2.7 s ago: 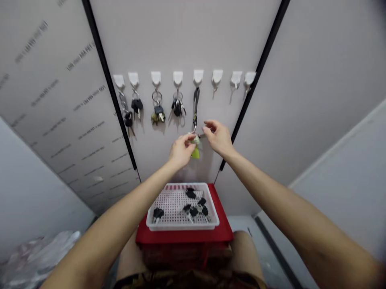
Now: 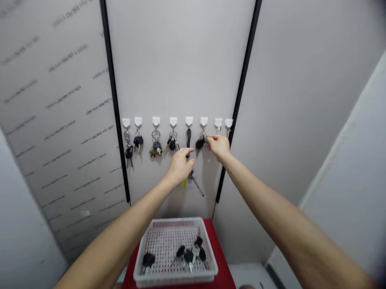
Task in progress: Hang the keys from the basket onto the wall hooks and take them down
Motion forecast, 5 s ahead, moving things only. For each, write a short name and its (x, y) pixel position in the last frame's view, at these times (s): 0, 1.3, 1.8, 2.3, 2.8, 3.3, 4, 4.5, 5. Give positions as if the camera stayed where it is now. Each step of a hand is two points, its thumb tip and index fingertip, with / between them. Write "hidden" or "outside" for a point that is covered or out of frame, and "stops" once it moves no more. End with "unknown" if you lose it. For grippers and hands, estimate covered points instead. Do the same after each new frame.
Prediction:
bunch of black-headed keys: (185, 254) (191, 211) (215, 136) (213, 141) stops
bunch of black and silver keys: (200, 249) (200, 249) (200, 249) (200, 249) (195, 247) (191, 249) (230, 151) (233, 136) (232, 143)
left hand: (192, 159)/(195, 150) (185, 204)/(189, 201) (217, 153)/(219, 141) (207, 178)/(209, 167) (189, 254)/(190, 244) (180, 245)/(183, 247) (225, 167)/(228, 153) (224, 155)/(227, 147) (183, 227)/(186, 217)

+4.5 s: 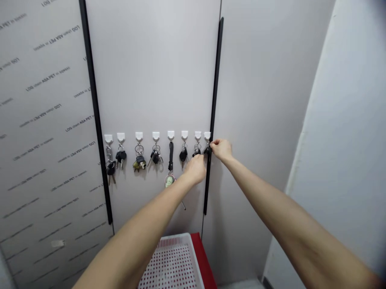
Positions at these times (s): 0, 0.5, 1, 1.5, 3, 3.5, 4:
key bunch with olive charm: (140, 162) (140, 162) (140, 162) (140, 162) (140, 162) (140, 162) (141, 146)
black key bunch with silver clasp: (156, 157) (156, 157) (156, 157) (156, 157) (156, 157) (156, 157) (159, 137)
small bunch of black keys: (183, 155) (183, 155) (183, 155) (183, 155) (193, 131) hidden hidden
bunch of black-headed keys: (197, 152) (197, 152) (197, 152) (197, 152) (199, 136) hidden hidden
left hand: (203, 168)/(205, 159) (167, 247)/(170, 236) (118, 223)/(108, 152) (160, 190)/(150, 154) (196, 132)/(196, 132) (150, 219)/(153, 207) (136, 142)/(137, 141)
right hand: (212, 145)/(210, 147) (179, 255)/(176, 255) (175, 205)/(198, 146) (185, 176)/(193, 151) (199, 128)/(197, 130) (166, 224)/(164, 222) (151, 136)/(155, 131)

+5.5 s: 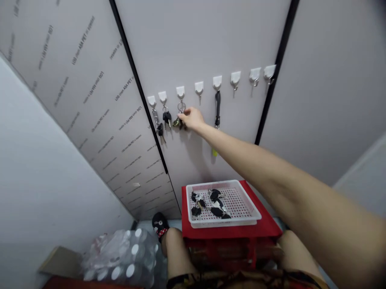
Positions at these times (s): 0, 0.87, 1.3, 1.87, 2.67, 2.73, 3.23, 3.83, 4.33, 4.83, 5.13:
black lanyard keychain with green tag: (217, 126) (217, 126) (217, 126) (217, 126) (229, 167) (229, 172) (239, 195) stops
black keys on long metal clip: (159, 128) (159, 124) (161, 122) (202, 196) (204, 199) (204, 198) (202, 200) hidden hidden hidden hidden
black keys on linked rings: (167, 117) (167, 117) (159, 106) (204, 182) hidden hidden hidden hidden hidden hidden hidden
key bunch with olive charm: (180, 121) (185, 115) (171, 117) (245, 204) (245, 204) (245, 204) (245, 204) (245, 204) (245, 204) hidden hidden
black key bunch with silver clasp: (198, 201) (198, 201) hidden hidden hidden hidden hidden hidden hidden hidden (213, 198)
right hand: (180, 116)/(184, 115) (183, 89)/(182, 96) (175, 94)/(179, 101) (224, 143)/(223, 146) (224, 143)/(222, 147) (224, 151)/(223, 155) (240, 200)/(240, 202) (256, 114)/(254, 135) (239, 118)/(239, 140) (220, 190)/(221, 194) (218, 202)/(211, 196)

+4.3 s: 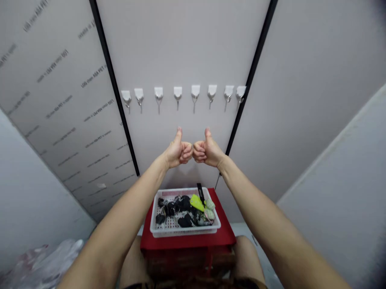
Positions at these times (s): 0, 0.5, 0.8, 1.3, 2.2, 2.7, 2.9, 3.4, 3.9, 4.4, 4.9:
black key bunch with silver clasp: hidden hidden (178, 206) (177, 204) (175, 187) (171, 162) (180, 152) (236, 112) (235, 117) (237, 113) (237, 113)
left hand: (179, 128)/(183, 152) (180, 198)/(178, 197) (171, 210)/(177, 205) (169, 208)/(175, 202) (173, 184)/(176, 181) (168, 154)/(170, 157) (181, 141)/(182, 144) (236, 107)/(242, 102) (226, 125)/(230, 119) (172, 199)/(177, 194) (176, 205)/(177, 200)
right hand: (207, 129)/(204, 151) (184, 198)/(185, 202) (182, 210)/(176, 203) (181, 205)/(178, 202) (177, 181)/(173, 186) (174, 158)/(173, 159) (186, 144)/(184, 150) (247, 100)/(247, 103) (249, 106)/(248, 107) (184, 194)/(181, 196) (180, 203)/(179, 201)

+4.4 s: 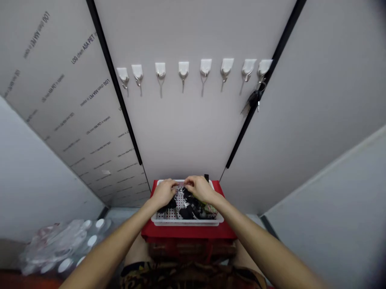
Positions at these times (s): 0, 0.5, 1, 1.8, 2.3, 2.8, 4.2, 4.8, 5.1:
black lanyard keychain with green tag: (208, 206) (208, 206) (208, 206) (208, 206) (208, 206) (208, 206) (208, 206) (199, 198) (200, 197)
black keys on linked rings: hidden hidden (184, 192) (194, 175) (231, 113) (235, 100) (239, 100) stops
left hand: (174, 190)/(179, 185) (179, 196)/(179, 190) (180, 194)/(182, 190) (194, 177)/(196, 172) (230, 117)/(236, 107) (235, 103)/(239, 90) (183, 206)/(193, 209) (182, 197)/(183, 199) (178, 194)/(177, 193)
right hand: (187, 186)/(184, 187) (183, 194)/(182, 192) (188, 183)/(186, 188) (197, 168)/(196, 170) (248, 94)/(246, 95) (256, 78)/(253, 75) (199, 207)/(196, 205) (196, 201)/(196, 199) (200, 193)/(202, 195)

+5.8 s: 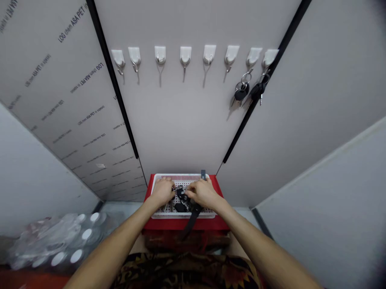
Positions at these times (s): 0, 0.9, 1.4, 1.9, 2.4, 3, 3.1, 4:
black lanyard keychain with green tag: (199, 204) (199, 204) (199, 204) (199, 204) (207, 199) (202, 200) (202, 198) (210, 109)
black keys on long metal clip: (180, 193) (211, 132) (217, 101) stops
left hand: (174, 192)/(175, 191) (219, 116)/(221, 123) (221, 88)/(223, 86) (193, 186)/(195, 182) (199, 196)/(203, 189) (190, 213)/(197, 212) (191, 210)/(199, 206) (215, 80)/(213, 78)
right hand: (187, 191)/(189, 195) (221, 110)/(215, 111) (231, 72)/(225, 77) (212, 177)/(210, 173) (206, 181)/(201, 172) (202, 217)/(197, 209) (201, 206)/(200, 201) (210, 101)/(211, 105)

